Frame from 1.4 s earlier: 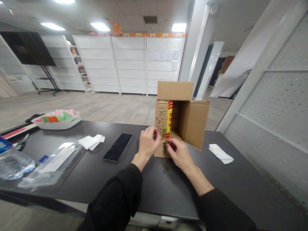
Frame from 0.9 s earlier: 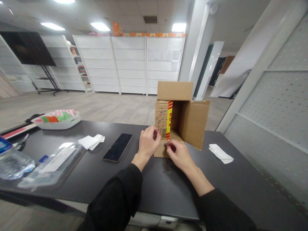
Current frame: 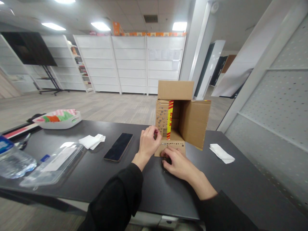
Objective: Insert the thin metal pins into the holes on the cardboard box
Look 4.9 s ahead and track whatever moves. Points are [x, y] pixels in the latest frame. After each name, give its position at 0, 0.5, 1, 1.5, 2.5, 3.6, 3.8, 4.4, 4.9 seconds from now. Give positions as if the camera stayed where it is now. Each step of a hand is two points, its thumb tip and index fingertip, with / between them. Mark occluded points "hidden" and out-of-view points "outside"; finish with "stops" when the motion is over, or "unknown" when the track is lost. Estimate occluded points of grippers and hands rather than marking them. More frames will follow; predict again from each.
thin metal pin: [163, 166] [157, 164] [157, 165] [156, 166] [163, 153] [167, 142] [167, 142] [167, 144] hidden
right hand: [166, 161]/[163, 159] [162, 163]/[159, 161] [157, 169]/[157, 162] [156, 168]/[158, 163] [165, 152]/[163, 156] [170, 143]/[168, 143] [170, 143]/[167, 143] [171, 145]/[169, 145] [169, 157]/[165, 154]

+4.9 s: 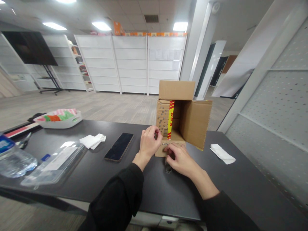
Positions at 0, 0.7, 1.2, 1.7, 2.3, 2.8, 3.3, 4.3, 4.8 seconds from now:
thin metal pin: [166, 167] [163, 166] [158, 164] [156, 165] [156, 166] [157, 163] [158, 160] [171, 141] [171, 141]
right hand: [170, 157]/[165, 154] [165, 163]/[163, 158] [161, 167]/[159, 162] [156, 171]/[159, 163] [159, 169]/[156, 168] [162, 169]/[159, 171] [162, 162]/[160, 163] [174, 141]/[174, 141] [174, 141]/[173, 142]

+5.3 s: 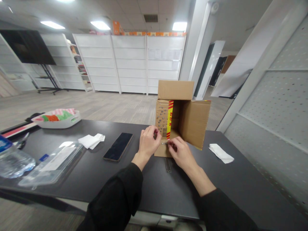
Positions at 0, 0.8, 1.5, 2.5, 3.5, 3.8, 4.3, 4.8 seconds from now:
thin metal pin: [166, 166] [166, 166] [165, 161] [160, 165] [165, 147] [170, 142] stops
right hand: [170, 145]/[168, 145] [171, 147]/[169, 147] [169, 163]/[163, 161] [165, 166]/[159, 167] [168, 149]/[167, 149] [173, 142]/[172, 141] [174, 140]/[174, 140] [173, 142]/[171, 142]

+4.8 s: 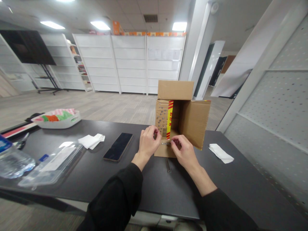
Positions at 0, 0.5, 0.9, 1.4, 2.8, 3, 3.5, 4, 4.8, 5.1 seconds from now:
thin metal pin: [167, 166] [167, 166] [167, 166] [167, 166] [162, 164] [161, 164] [162, 159] [163, 153] [173, 141] [173, 141]
right hand: [173, 142]/[171, 142] [172, 146]/[169, 143] [174, 147]/[171, 146] [173, 148]/[170, 147] [168, 164]/[162, 163] [166, 167]/[160, 166] [165, 166]/[160, 169] [166, 155]/[165, 156] [177, 141]/[176, 139] [177, 140]/[176, 140]

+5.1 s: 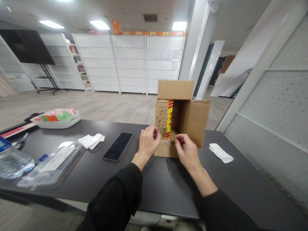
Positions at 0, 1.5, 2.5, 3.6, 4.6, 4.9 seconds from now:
left hand: [157, 133]/[158, 134] [157, 133]/[158, 134] [154, 134]/[155, 135] [149, 138]/[149, 137] stops
right hand: [177, 140]/[176, 139] [173, 142]/[172, 143] [174, 146]/[172, 145] [171, 159]/[167, 160] [171, 165]/[166, 162] [168, 166]/[165, 163]

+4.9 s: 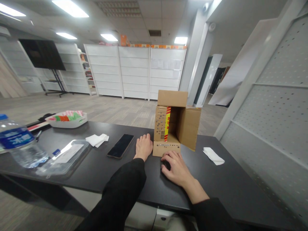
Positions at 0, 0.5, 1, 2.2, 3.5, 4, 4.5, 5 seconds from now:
thin metal pin: [161, 164] [159, 165] [160, 166] [173, 145] [170, 144] stops
right hand: [165, 165]/[162, 163] [160, 167]/[159, 163] [163, 170]/[158, 163] [177, 145]/[175, 144] [171, 144]/[170, 145] [173, 145]/[171, 145] [174, 147]/[171, 145] [173, 149]/[170, 149]

